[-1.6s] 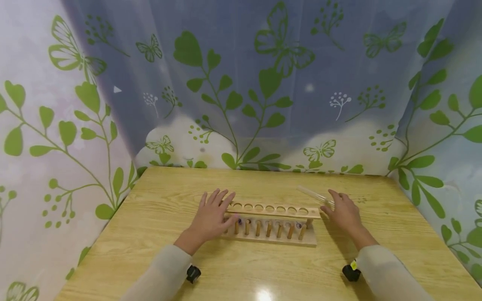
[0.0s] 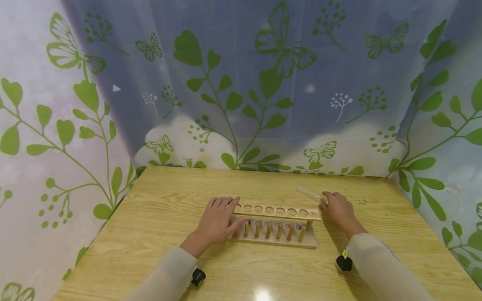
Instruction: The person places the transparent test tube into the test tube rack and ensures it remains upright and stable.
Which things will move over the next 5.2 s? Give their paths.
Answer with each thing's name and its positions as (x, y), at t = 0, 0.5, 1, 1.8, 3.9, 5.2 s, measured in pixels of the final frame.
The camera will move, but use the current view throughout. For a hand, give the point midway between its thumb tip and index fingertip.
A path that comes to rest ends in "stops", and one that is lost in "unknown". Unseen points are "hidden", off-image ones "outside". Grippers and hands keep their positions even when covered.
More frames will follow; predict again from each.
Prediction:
transparent test tube: (316, 196) (315, 196) (316, 196) (318, 195) (319, 187) (324, 187)

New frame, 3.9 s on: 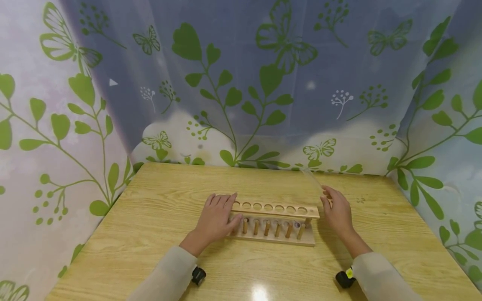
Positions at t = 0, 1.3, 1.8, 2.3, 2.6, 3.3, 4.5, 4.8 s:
transparent test tube: (319, 186) (324, 185) (325, 186) (327, 187) (327, 186) (331, 184) (328, 180) (326, 179)

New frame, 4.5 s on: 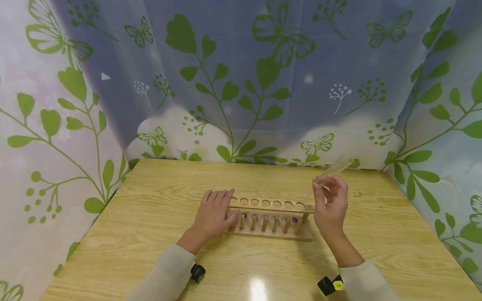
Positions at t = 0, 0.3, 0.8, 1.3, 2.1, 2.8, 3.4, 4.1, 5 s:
transparent test tube: (325, 176) (323, 174) (318, 175) (314, 177) (310, 182) (309, 185) (309, 187) (308, 189) (306, 192)
right hand: (317, 178) (316, 178) (311, 179) (307, 181) (304, 186) (303, 187) (304, 188) (303, 189) (300, 192)

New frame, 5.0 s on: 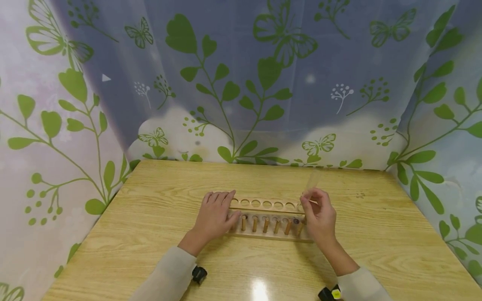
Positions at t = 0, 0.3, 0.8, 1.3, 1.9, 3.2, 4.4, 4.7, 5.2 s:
transparent test tube: (307, 193) (306, 195) (306, 196) (304, 199) stops

